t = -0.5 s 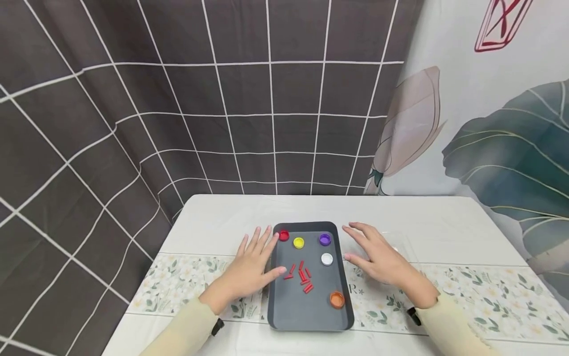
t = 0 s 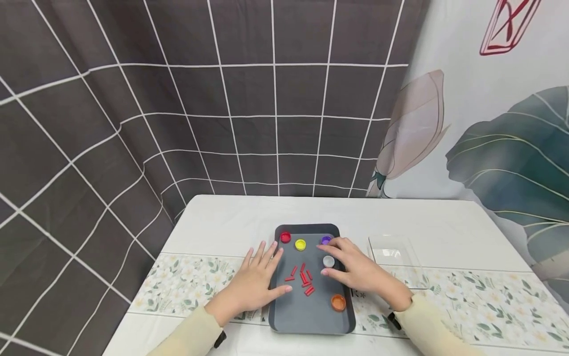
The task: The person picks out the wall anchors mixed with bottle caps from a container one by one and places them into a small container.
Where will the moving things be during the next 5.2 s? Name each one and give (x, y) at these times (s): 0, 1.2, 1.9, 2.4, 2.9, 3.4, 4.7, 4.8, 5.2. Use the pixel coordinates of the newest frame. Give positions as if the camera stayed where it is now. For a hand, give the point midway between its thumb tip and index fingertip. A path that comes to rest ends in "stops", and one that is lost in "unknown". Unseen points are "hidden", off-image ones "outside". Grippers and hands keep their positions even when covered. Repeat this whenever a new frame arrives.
red wall anchor: (309, 275) (309, 275) (312, 275) (338, 255) (378, 250) (379, 255) stops
right hand: (323, 261) (312, 278) (315, 276) (342, 258) (382, 254) (390, 249) (315, 290) (315, 292) (314, 297)

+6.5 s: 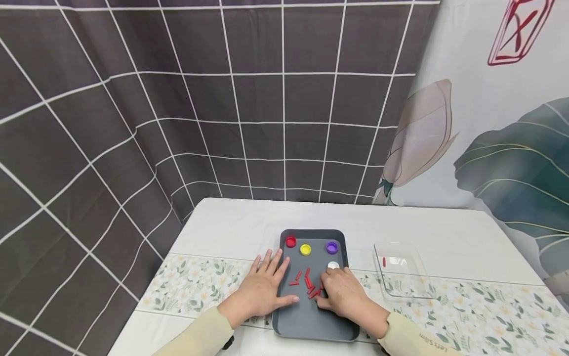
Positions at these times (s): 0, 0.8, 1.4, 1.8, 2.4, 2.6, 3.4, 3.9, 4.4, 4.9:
red wall anchor: (317, 295) (318, 293) (363, 266) (391, 262) (388, 270) stops
right hand: (324, 297) (325, 296) (367, 272) (396, 266) (401, 261) (389, 263) (330, 284) (320, 297) (319, 303) (316, 302)

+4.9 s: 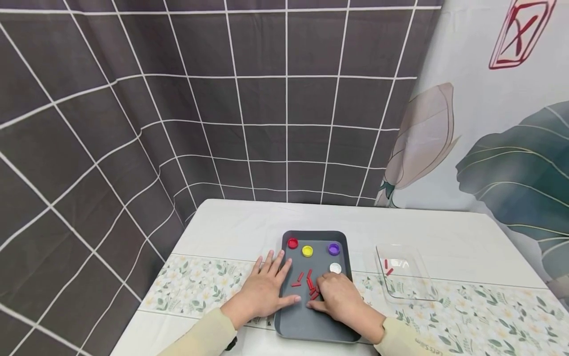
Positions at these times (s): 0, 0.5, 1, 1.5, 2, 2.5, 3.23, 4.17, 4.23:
red wall anchor: (315, 296) (316, 295) (322, 287) (379, 264) (394, 271) (410, 278) stops
right hand: (318, 304) (319, 301) (326, 291) (382, 268) (385, 263) (331, 279) (317, 299) stops

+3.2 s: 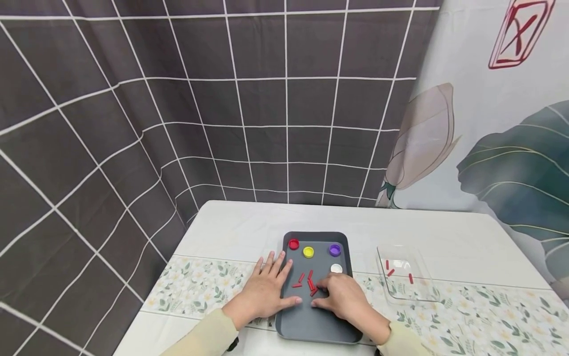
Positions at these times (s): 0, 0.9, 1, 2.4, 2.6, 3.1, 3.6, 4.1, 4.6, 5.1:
red wall anchor: (314, 293) (314, 294) (314, 294) (347, 268) (369, 264) (402, 262) (404, 268) (406, 276) stops
right hand: (318, 300) (317, 301) (317, 301) (353, 272) (374, 266) (407, 262) (391, 257) (340, 270) (321, 284) (315, 290)

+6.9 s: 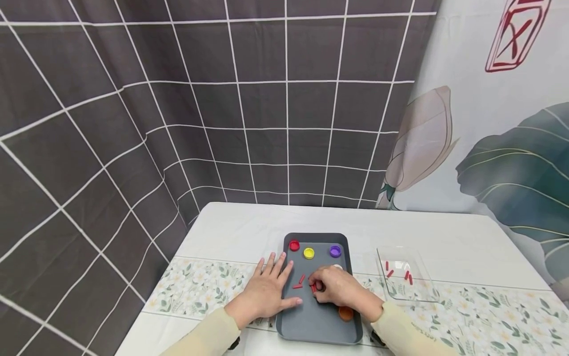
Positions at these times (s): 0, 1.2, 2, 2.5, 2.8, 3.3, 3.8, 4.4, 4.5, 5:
red wall anchor: (313, 288) (388, 266) (389, 271) (396, 276) (400, 279) stops
right hand: (315, 292) (395, 269) (394, 272) (348, 279) (335, 281) (322, 287) stops

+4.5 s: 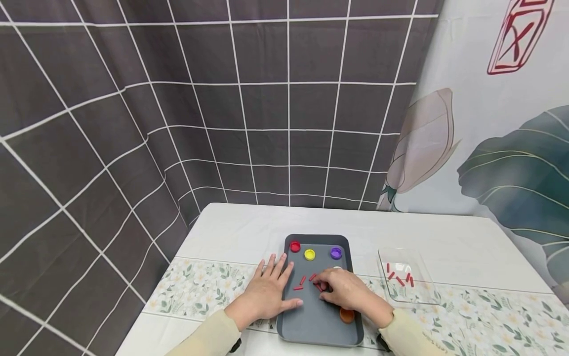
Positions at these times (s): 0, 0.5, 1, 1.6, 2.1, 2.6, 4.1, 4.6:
red wall anchor: (318, 288) (318, 288) (318, 287) (318, 287) (342, 272) (382, 266) hidden (391, 275)
right hand: (321, 293) (320, 290) (319, 289) (323, 292) (346, 277) (388, 268) (347, 268) (329, 275)

